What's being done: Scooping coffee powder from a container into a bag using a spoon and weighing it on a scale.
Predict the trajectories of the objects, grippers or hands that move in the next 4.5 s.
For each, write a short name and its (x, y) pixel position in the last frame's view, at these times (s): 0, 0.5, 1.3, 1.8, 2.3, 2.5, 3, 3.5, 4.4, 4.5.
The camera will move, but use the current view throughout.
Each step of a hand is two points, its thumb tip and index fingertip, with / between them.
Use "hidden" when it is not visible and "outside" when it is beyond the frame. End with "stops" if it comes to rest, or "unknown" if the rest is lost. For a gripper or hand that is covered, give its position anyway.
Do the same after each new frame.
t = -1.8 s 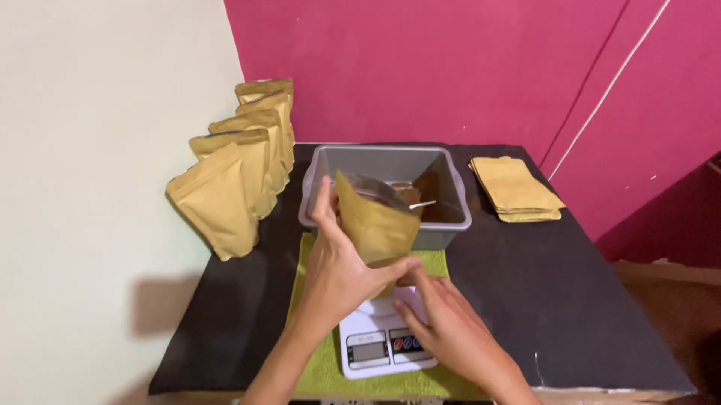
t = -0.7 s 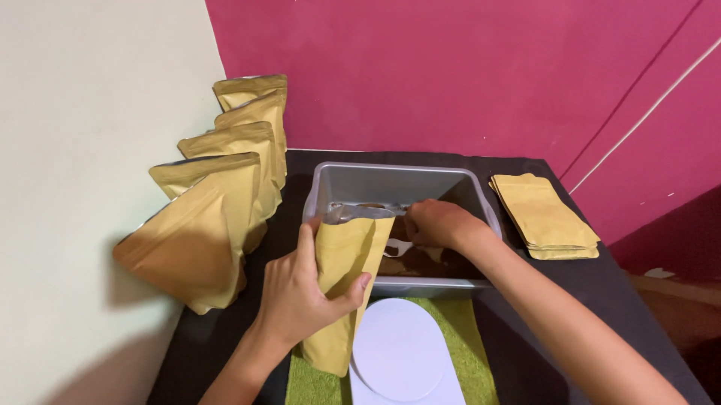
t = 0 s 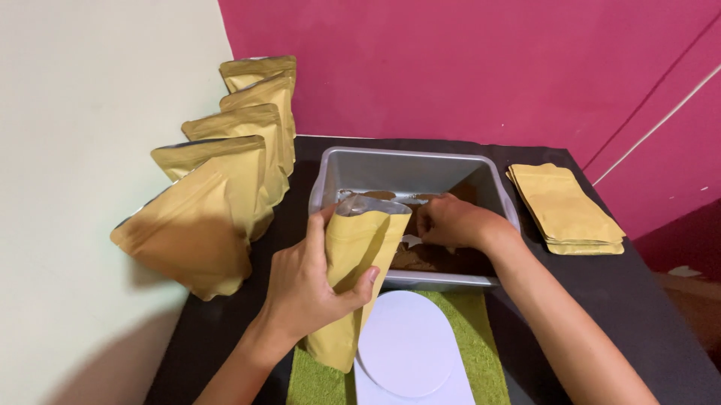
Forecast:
open kraft paper pouch: (355, 276) (355, 277) (357, 277) (351, 272) (341, 269) (343, 268) (344, 268) (341, 272) (342, 278) (343, 279)
white plastic spoon: (415, 240) (409, 244) (437, 207) (458, 201) (465, 199) (465, 203) (471, 195) (431, 247) (430, 205) (432, 200)
left hand: (374, 271)/(335, 213) (373, 273)/(337, 220) (374, 272)/(340, 213) (377, 277)/(330, 208) (368, 266)/(325, 190) (368, 266)/(328, 195) (361, 258)/(331, 187) (368, 264)/(309, 187) (377, 269)/(333, 209) (379, 269)/(334, 209)
right hand: (430, 233)/(427, 243) (419, 240)/(428, 242) (452, 206)/(441, 200) (475, 198)/(463, 196) (487, 189)/(483, 197) (490, 192)/(483, 200) (501, 187)/(493, 189) (440, 236)/(428, 245) (453, 191)/(441, 191) (451, 192)/(441, 174)

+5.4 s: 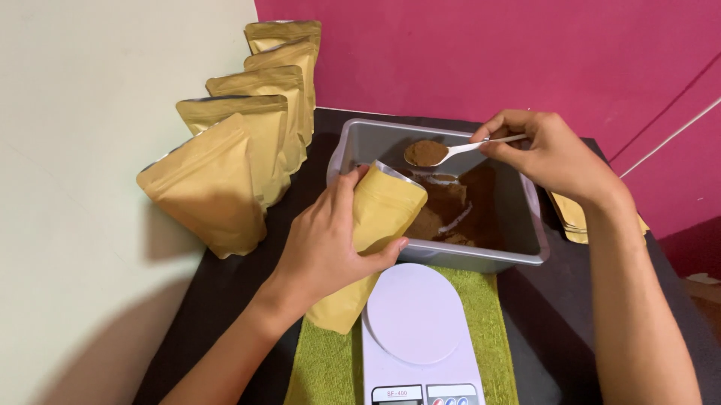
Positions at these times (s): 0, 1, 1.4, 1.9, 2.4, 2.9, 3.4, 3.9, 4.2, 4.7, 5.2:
open kraft paper pouch: (366, 242) (355, 215) (354, 221) (351, 228) (357, 247) (330, 264) (349, 275) (349, 253) (334, 255) (327, 269) (328, 268)
white plastic spoon: (462, 149) (470, 151) (430, 206) (408, 201) (410, 208) (413, 211) (414, 212) (414, 208) (422, 198) (451, 166) (443, 170)
left hand: (403, 243)/(364, 173) (378, 214)/(327, 142) (370, 213)/(362, 150) (392, 223)/(329, 138) (397, 230)/(350, 143) (382, 274)/(289, 203) (409, 311)/(334, 216) (368, 245)/(342, 191) (365, 262)/(322, 185) (365, 267)/(325, 195) (379, 275)/(312, 218)
right hand: (482, 146)/(473, 148) (503, 151)/(489, 148) (453, 199)/(434, 208) (421, 184)/(412, 195) (420, 205)/(414, 201) (424, 211)/(416, 204) (423, 208)/(415, 205) (424, 204)/(416, 201) (435, 196)/(425, 189) (472, 160)/(461, 149) (465, 159)/(455, 168)

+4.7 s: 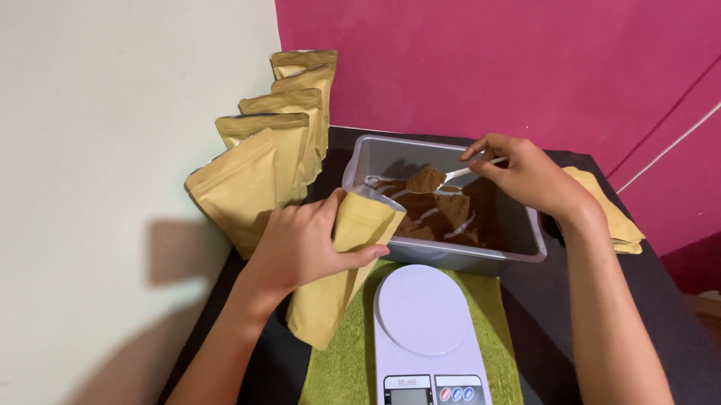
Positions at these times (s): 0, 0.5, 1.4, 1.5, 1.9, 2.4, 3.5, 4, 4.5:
white plastic spoon: (453, 174) (446, 179) (420, 194) (408, 203) (449, 159) (424, 205) (441, 174) (405, 194) (437, 179)
left hand: (378, 261)/(341, 199) (390, 269)/(330, 219) (392, 265)/(336, 220) (391, 265)/(339, 217) (392, 262)/(335, 227) (389, 261)/(339, 221) (388, 264)/(341, 216) stops
right hand: (471, 169)/(462, 160) (466, 169)/(457, 176) (435, 190)/(417, 187) (437, 206)/(397, 204) (498, 150)/(475, 150) (443, 189)/(423, 191) (469, 163)/(456, 161) (432, 188)/(409, 189) (474, 177)/(456, 173)

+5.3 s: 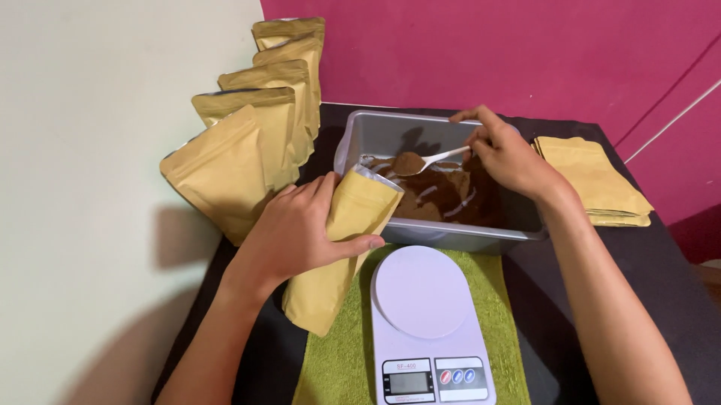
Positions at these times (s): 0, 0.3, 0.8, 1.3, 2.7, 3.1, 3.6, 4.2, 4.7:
white plastic spoon: (435, 158) (436, 160) (435, 149) (419, 134) (437, 158) (417, 168) (460, 152) (434, 175) (431, 166)
left hand: (381, 244)/(337, 191) (381, 243)/(337, 185) (382, 244)/(334, 195) (383, 243)/(333, 204) (380, 243)/(335, 196) (383, 245)/(334, 196) (381, 242)/(335, 191) (381, 242)/(335, 195) (382, 242)/(334, 199)
right hand: (483, 142)/(454, 123) (476, 141)/(449, 153) (483, 129)/(458, 135) (477, 121)/(449, 126) (488, 143)/(457, 142) (465, 152)/(440, 149) (503, 139)/(482, 135) (472, 148)/(445, 157) (455, 150)/(443, 158)

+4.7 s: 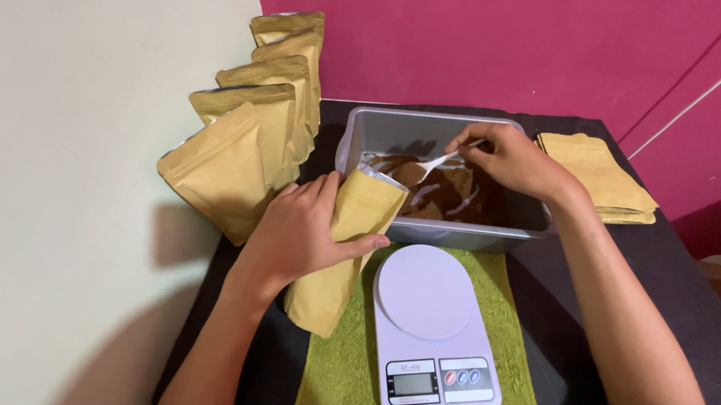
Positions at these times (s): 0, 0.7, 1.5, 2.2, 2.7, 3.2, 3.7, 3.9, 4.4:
white plastic spoon: (435, 163) (414, 157) (414, 183) (432, 167) (435, 161) (443, 144) (410, 171) (441, 141) (503, 152)
right hand: (459, 147)/(447, 155) (449, 149)/(422, 148) (435, 177)/(414, 179) (472, 148)/(443, 162) (472, 145)/(448, 135) (491, 128)/(463, 123) (447, 163)/(416, 155) (505, 128)/(484, 125) (540, 129)/(519, 133)

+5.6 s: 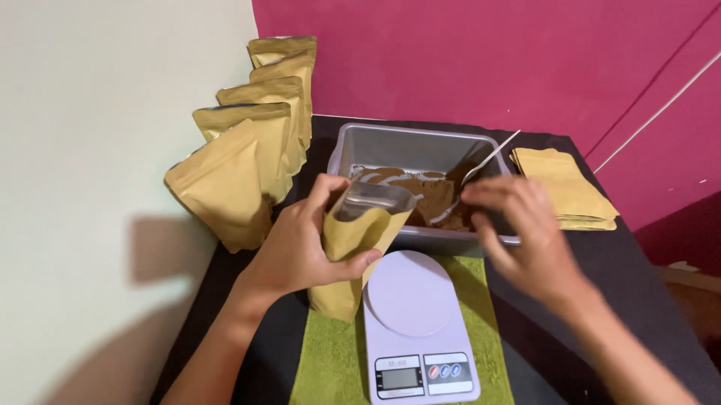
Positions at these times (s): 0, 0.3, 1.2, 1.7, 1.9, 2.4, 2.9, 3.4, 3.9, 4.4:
open kraft paper pouch: (354, 247) (387, 255) (443, 261) stops
left hand: (378, 257)/(352, 197) (404, 252)/(372, 181) (358, 216)/(354, 205) (358, 234)/(356, 225) (383, 260)/(379, 240) (366, 254)/(361, 244) (356, 227)/(350, 228) stops
right hand: (476, 216)/(468, 199) (468, 246)/(459, 237) (469, 247)/(466, 240) (496, 272)/(472, 252) (476, 301)/(467, 268) (480, 274)/(473, 274) (480, 238)/(480, 241) (478, 239)/(473, 230) stops

